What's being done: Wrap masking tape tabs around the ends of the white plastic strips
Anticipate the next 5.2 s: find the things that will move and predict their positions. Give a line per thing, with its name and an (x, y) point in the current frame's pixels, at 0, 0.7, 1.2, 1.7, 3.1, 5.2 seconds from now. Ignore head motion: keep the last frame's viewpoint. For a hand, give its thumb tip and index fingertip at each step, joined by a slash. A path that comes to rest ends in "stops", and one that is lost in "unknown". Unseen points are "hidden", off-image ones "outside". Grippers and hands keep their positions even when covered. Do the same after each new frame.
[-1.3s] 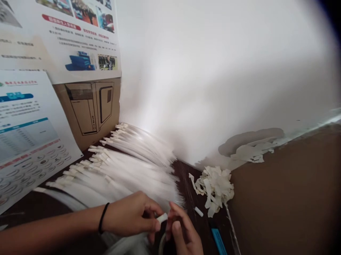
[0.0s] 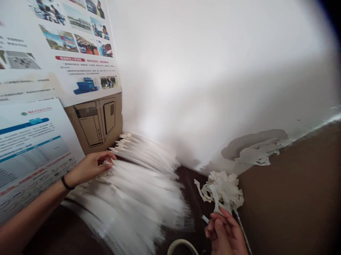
white plastic strip bundle: hidden (149, 144) (155, 142) (81, 196) outside (137, 181)
left hand: (116, 164)/(116, 160) (130, 137)/(126, 137) (134, 121)/(131, 124) (142, 130)/(140, 139) (174, 229)/(170, 232) (107, 165)/(108, 167)
right hand: (219, 216)/(221, 210) (206, 213)/(205, 208) (202, 212)/(200, 206) (196, 215)/(192, 211) unknown

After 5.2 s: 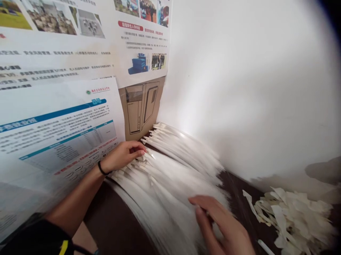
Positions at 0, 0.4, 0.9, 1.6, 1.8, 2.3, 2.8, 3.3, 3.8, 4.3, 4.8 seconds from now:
left hand: (147, 152)/(146, 154) (149, 154)/(150, 154) (150, 159)/(147, 150) (152, 156)/(147, 147) (150, 154)/(146, 147) (148, 155)/(144, 153) (143, 148)/(146, 149) (146, 150)/(151, 147) (146, 151)/(152, 148) (137, 146)/(144, 145) (139, 154)/(146, 156)

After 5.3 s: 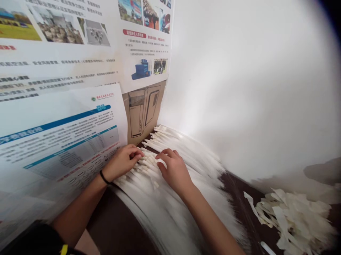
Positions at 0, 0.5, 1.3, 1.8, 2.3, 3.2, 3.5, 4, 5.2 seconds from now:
white plastic strip bundle: hidden hidden (183, 186) (180, 187) outside (175, 243) outside (167, 253) (170, 251)
small masking tape piece: hidden hidden (144, 155) (165, 137) (253, 162) (232, 217) (234, 223) (236, 227) (238, 236)
left hand: (142, 155)/(144, 158) (145, 166)/(143, 164) (147, 159)/(148, 154) (153, 156)/(156, 155) (191, 150)/(196, 166) (228, 221)/(220, 234) (228, 226)/(217, 233) (227, 230)/(220, 240) (233, 235)/(222, 245)
right hand: (159, 162)/(155, 160) (152, 167)/(152, 166) (148, 159)/(146, 160) (167, 142)/(165, 147) (244, 166)/(236, 184) (228, 226)/(225, 222) (229, 227)/(232, 233) (231, 227)/(239, 234) (244, 237)/(250, 231)

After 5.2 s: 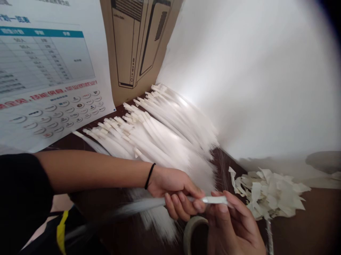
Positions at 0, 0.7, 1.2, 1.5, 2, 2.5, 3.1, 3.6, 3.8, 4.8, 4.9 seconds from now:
white plastic strip bundle: (141, 205) (138, 207) (129, 207) (126, 208) (126, 209) (129, 208) (143, 216) (144, 216) (144, 213) (140, 214) (140, 214)
small masking tape piece: (214, 200) (218, 192) (216, 194) (216, 195) (216, 196) (215, 189) (223, 200) (221, 198) (219, 199) stops
left hand: (209, 199)/(197, 207) (207, 198)/(199, 205) (203, 196)/(196, 198) (197, 197)/(194, 196) (199, 199)/(194, 196) (205, 192)/(197, 195) (223, 198)/(205, 210) (224, 203)/(205, 209) (214, 202)/(208, 214) (206, 191)/(197, 199) (206, 191)/(197, 198)
right hand: (220, 202)/(226, 196) (218, 198)/(218, 201) (209, 199)/(209, 198) (208, 195)/(206, 198) (208, 195)/(207, 198) (212, 197)/(210, 195) (216, 199)/(216, 205) (230, 210)/(224, 197) (217, 199)/(215, 197) (211, 198)/(207, 203) (211, 198)/(209, 203)

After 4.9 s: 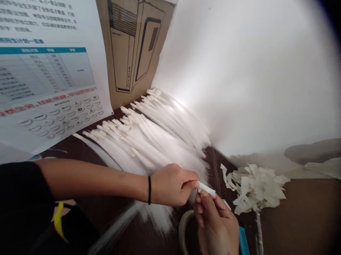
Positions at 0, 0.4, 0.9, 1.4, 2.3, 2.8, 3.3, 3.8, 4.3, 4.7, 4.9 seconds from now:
white plastic strip bundle: (137, 208) (143, 204) (156, 221) (147, 204) (146, 205) (142, 207) (142, 206) (147, 201) (147, 208) (144, 214) (147, 212)
small masking tape piece: (207, 190) (211, 189) (206, 186) (200, 184) (206, 185) (203, 192) (213, 190) (278, 195) hidden hidden hidden
left hand: (197, 184)/(189, 191) (203, 185)/(196, 196) (242, 212)/(213, 236) (199, 177)/(193, 185) (201, 185)/(190, 186) (198, 184)/(189, 191) (196, 183)/(191, 192) (203, 180)/(189, 184) (208, 187)/(190, 190) (209, 188)/(194, 203) (207, 190)/(187, 202)

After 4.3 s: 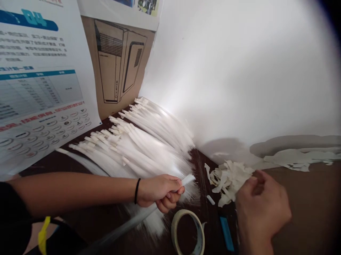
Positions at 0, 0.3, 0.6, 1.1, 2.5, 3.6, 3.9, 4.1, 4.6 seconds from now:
white plastic strip bundle: (141, 215) (138, 222) (141, 220) (146, 216) (144, 214) (144, 217) (144, 218) (144, 218) (143, 214)
left hand: (193, 188)/(179, 193) (193, 189)/(183, 205) (192, 190)/(177, 204) (187, 187)/(178, 203) (190, 187)/(177, 203) (187, 189)/(177, 206) (187, 187)/(177, 204) stops
right hand: (244, 179)/(250, 171) (185, 189)/(192, 181) (185, 190)/(194, 188) (187, 192)/(194, 191) (192, 194)/(199, 191) (185, 194)/(191, 189) (184, 194)/(188, 192) (186, 193)/(191, 192) (186, 196)/(189, 197)

